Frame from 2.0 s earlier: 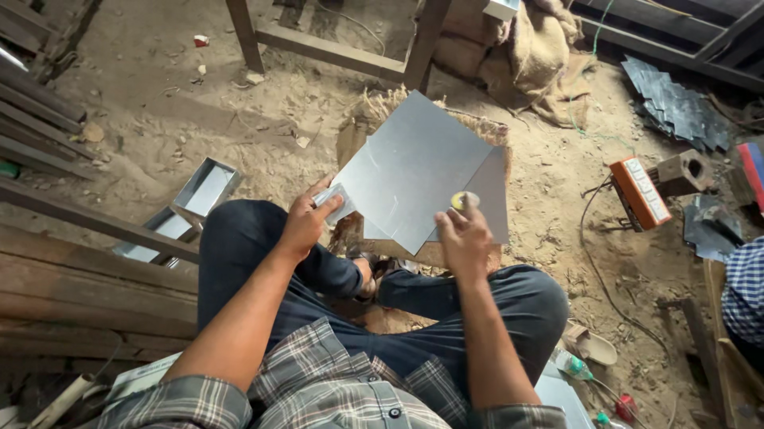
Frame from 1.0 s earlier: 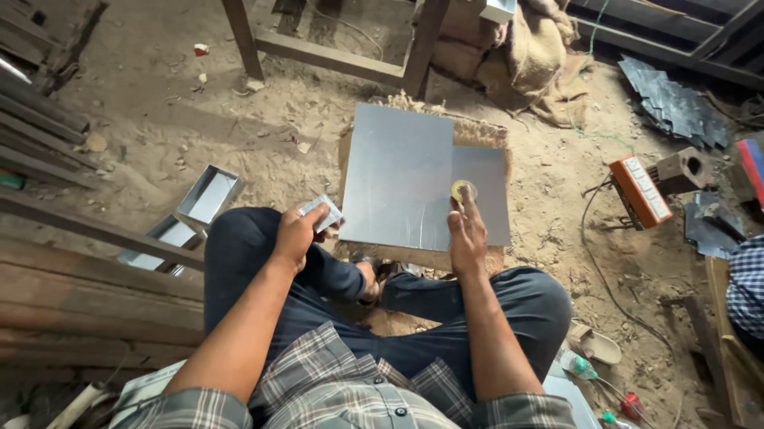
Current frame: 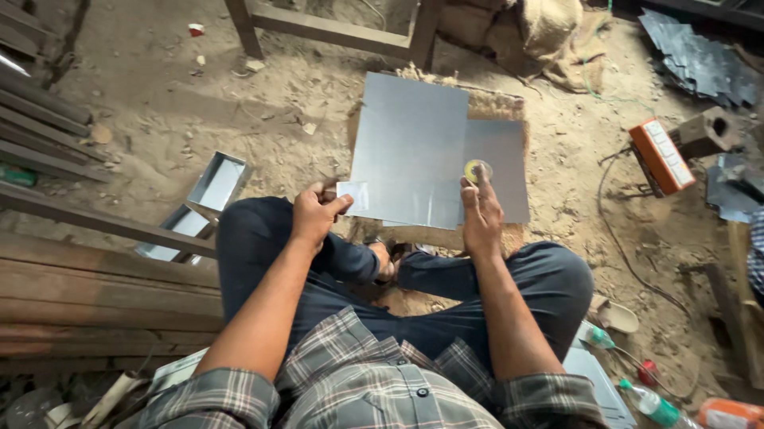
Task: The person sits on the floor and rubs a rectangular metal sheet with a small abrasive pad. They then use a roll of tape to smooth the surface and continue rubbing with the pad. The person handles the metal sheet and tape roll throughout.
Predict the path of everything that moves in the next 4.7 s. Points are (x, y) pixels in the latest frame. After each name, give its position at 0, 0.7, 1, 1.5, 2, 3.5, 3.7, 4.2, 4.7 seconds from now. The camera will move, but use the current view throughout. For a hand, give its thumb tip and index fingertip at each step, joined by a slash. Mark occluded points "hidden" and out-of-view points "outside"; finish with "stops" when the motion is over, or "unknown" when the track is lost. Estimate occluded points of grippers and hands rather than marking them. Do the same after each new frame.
left hand: (348, 198)/(342, 183) (355, 200)/(346, 208) (354, 199)/(347, 205) (349, 198)/(344, 202) (349, 200)/(345, 203) (358, 218)/(345, 197) stops
right hand: (469, 186)/(480, 166) (463, 196)/(477, 162) (462, 189)/(474, 159) (454, 187)/(475, 159) stops

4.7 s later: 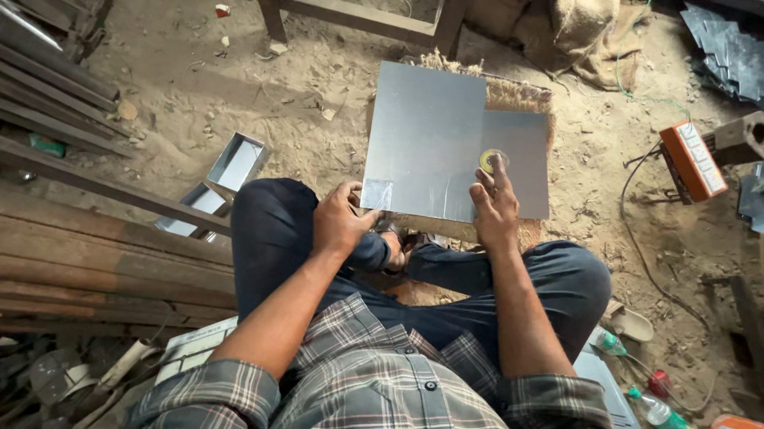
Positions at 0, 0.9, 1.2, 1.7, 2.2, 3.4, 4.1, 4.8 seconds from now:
left hand: (378, 211)/(361, 189) (377, 212)/(360, 193) (378, 211)/(360, 192) (375, 212)/(360, 191) (373, 210)/(358, 193) (378, 215)/(360, 167) (378, 211)/(361, 184) (384, 207)/(355, 185)

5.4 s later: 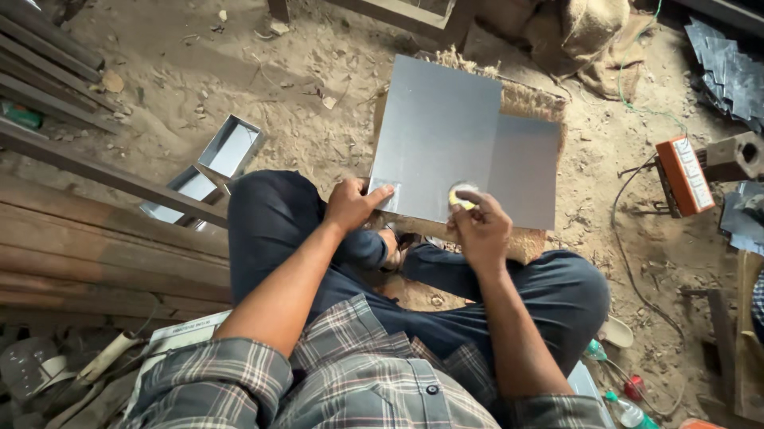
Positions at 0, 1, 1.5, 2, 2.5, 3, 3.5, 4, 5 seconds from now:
small yellow and grey tape roll: (463, 198) (413, 180) (408, 180) (412, 185) (413, 182) (412, 193) (412, 196) (411, 195) (401, 228)
left hand: (390, 190)/(376, 196) (389, 187)/(390, 191) (388, 186)/(391, 189) (390, 187)/(394, 190) (391, 189)/(393, 193) stops
right hand: (454, 206)/(457, 193) (409, 184)/(419, 160) (401, 182)/(414, 160) (410, 181)/(417, 162) (410, 182)/(418, 164) (409, 185)/(413, 172) (405, 188)/(413, 179) (409, 191)/(413, 180) (399, 223)/(398, 212)

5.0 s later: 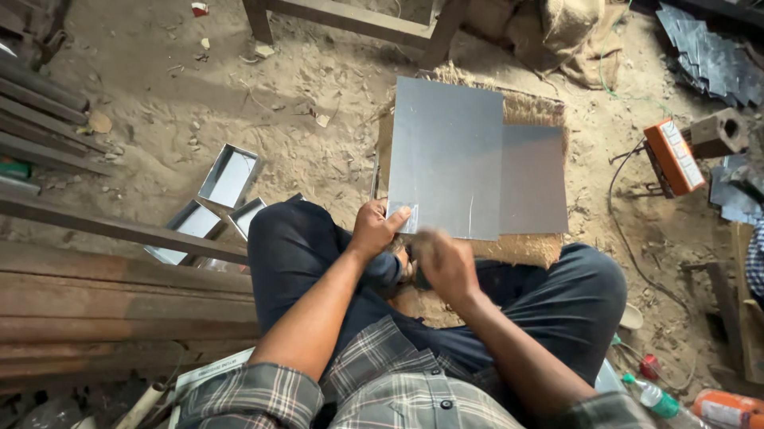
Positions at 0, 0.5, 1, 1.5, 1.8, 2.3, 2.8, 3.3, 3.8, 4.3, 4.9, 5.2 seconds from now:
small yellow and grey tape roll: (421, 247) (432, 203) (430, 203) (431, 209) (430, 224) (443, 192) (394, 183) (394, 186) (385, 187) (384, 190) (414, 195) (394, 191)
right hand: (419, 242)/(416, 230) (426, 197)/(435, 182) (426, 195)/(430, 189) (422, 202)/(430, 191) (420, 219)/(431, 209) (438, 193)/(447, 174) (391, 186)/(391, 172) (390, 189)/(388, 174) (383, 191)/(381, 185) (383, 193)/(379, 187) (409, 195)/(406, 193) (390, 192)/(390, 189)

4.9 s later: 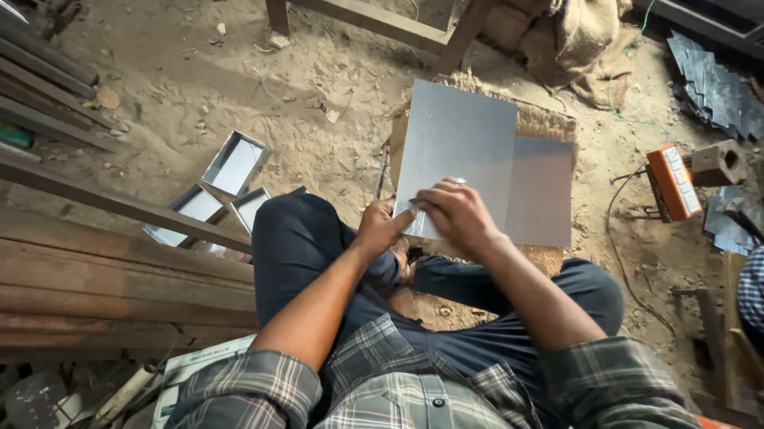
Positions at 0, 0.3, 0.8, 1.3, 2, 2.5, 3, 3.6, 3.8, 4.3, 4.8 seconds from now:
large rectangular metal sheet: (457, 162) (457, 166) (455, 169) (461, 171) (472, 165) (448, 165) (437, 168) (469, 161) (461, 159) (463, 164) (451, 167)
small square metal piece: (411, 223) (406, 222) (405, 221) (409, 222) (416, 214) (396, 216) (388, 227) hidden hidden hidden (392, 221)
small yellow and grey tape roll: (427, 203) (408, 197) (477, 215) (476, 218) (476, 218) (476, 218) (476, 218) (480, 224) (463, 222) (460, 221) (459, 232)
left hand: (413, 213)/(414, 216) (415, 215)/(411, 219) (410, 215)/(413, 218) (420, 221)/(414, 219) (426, 213)/(420, 214) (401, 218)/(395, 224) (392, 211)/(375, 201) (430, 221)/(400, 171) (427, 215)/(399, 173) (430, 210)/(405, 168) (412, 218)/(360, 181)
right hand: (422, 202)/(419, 200) (404, 198)/(403, 195) (469, 217)/(475, 201) (692, 384)/(732, 328) outside outside outside (465, 272)/(491, 220) (446, 280)/(467, 227) (448, 273)/(467, 227) (461, 267)/(471, 235)

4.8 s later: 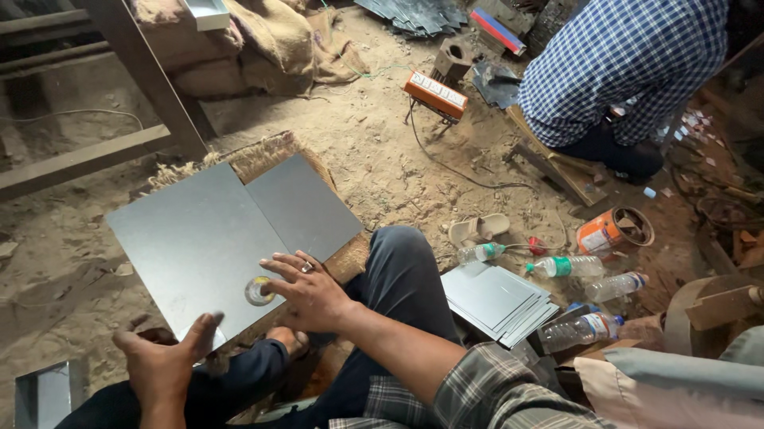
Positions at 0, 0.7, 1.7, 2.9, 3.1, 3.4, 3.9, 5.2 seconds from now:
large rectangular metal sheet: (203, 250) (207, 249) (204, 246) (229, 242) (225, 243) (223, 244) (220, 246) (290, 237)
small square metal piece: (198, 332) (201, 332) (194, 331) (204, 316) (204, 317) (207, 317) (204, 319) (276, 334)
small yellow and grey tape roll: (260, 291) (275, 294) (274, 292) (295, 281) (293, 277) (291, 275) (291, 276) hidden
left hand: (209, 318)/(136, 328) (213, 322)/(199, 335) (215, 322)/(199, 331) (202, 298)/(213, 307) (201, 300)/(214, 303) (199, 300)/(213, 297) (200, 302)/(209, 295) (273, 323)/(283, 327)
right hand: (284, 318)/(267, 288) (278, 310)/(277, 291) (278, 310)/(276, 289) (293, 298)/(293, 283) (291, 298)/(292, 281) (289, 297)/(291, 279) (289, 299)/(291, 281) (343, 245)/(332, 245)

